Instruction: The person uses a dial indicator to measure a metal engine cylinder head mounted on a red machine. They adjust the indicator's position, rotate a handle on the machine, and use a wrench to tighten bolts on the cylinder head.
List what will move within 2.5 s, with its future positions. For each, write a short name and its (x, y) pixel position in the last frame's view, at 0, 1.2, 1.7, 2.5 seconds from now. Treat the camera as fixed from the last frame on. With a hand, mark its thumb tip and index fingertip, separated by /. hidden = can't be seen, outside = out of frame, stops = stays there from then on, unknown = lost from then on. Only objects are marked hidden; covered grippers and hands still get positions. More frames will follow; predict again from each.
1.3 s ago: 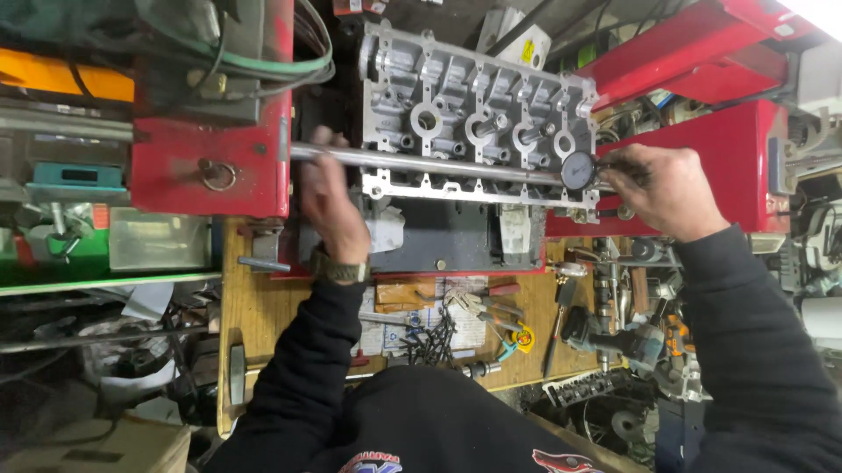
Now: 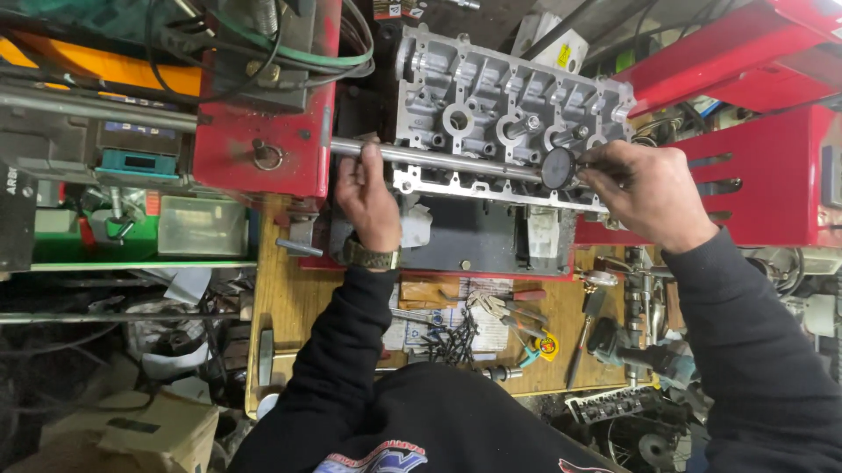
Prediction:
round dial indicator: (559, 167) (520, 167) (497, 160) (458, 152)
long steel bar: (345, 146) (200, 134) (167, 118) (177, 101)
left hand: (371, 150)/(381, 144) (389, 156)/(379, 143) (395, 153)/(381, 141) (406, 178)/(403, 175)
right hand: (591, 177)/(592, 162) (555, 172)/(552, 157) (531, 165)/(526, 150) (493, 163)/(489, 152)

